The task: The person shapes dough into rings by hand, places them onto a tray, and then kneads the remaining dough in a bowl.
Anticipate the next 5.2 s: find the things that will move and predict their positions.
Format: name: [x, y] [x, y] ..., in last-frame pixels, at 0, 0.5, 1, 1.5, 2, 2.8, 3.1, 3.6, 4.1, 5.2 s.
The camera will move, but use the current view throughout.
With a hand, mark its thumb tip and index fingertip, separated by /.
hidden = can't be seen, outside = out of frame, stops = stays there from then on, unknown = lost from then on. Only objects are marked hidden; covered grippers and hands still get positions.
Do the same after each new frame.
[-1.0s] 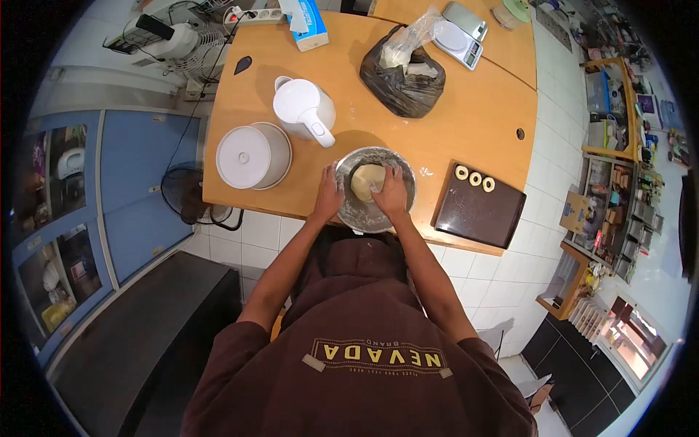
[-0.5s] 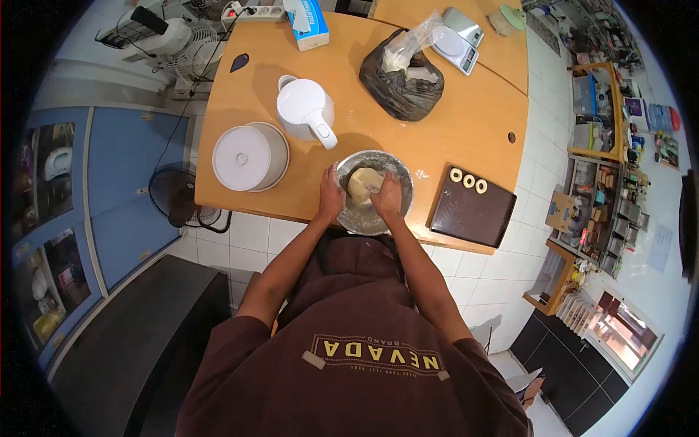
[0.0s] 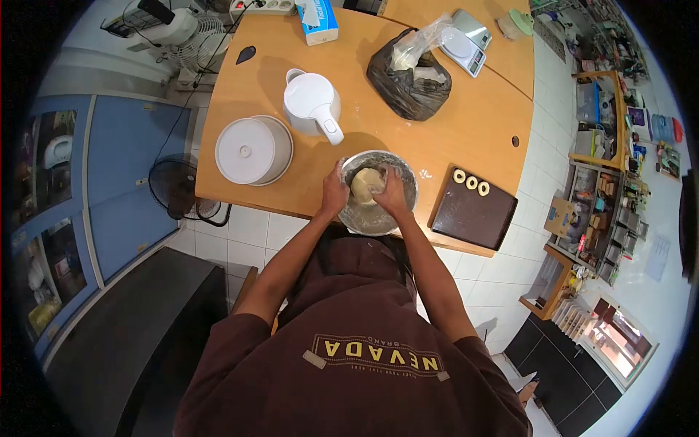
lump of pale dough: [367, 185] [365, 190] [367, 193] [366, 197] [386, 182] [365, 185] stops
right hand: [369, 187]/[382, 169] [363, 196]/[375, 178] [365, 203]/[378, 179] [368, 219]/[367, 191] [383, 203]/[394, 177] [362, 179]/[372, 174] [365, 171]/[376, 167] [376, 177]/[383, 171] [358, 179]/[369, 176] [360, 187]/[370, 172]

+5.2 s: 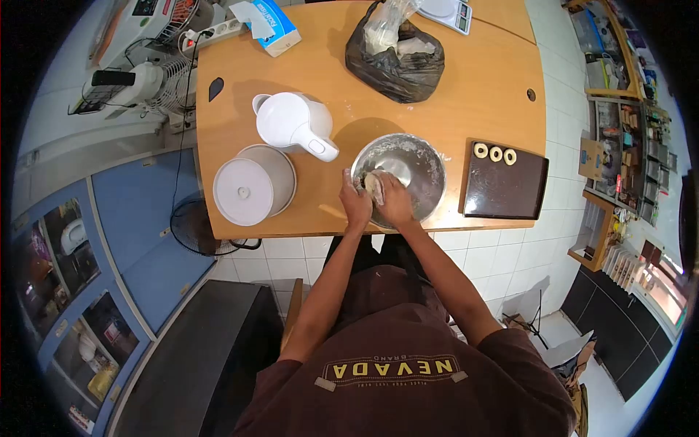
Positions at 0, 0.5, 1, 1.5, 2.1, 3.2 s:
lump of pale dough: [376, 187] [376, 171] [389, 173] [383, 183] [381, 173] [385, 168]
right hand: [375, 193]/[380, 174] [383, 162]/[393, 155] [396, 161]/[401, 151] [377, 181]/[382, 164] [375, 159]/[388, 150] [386, 147]/[397, 148]

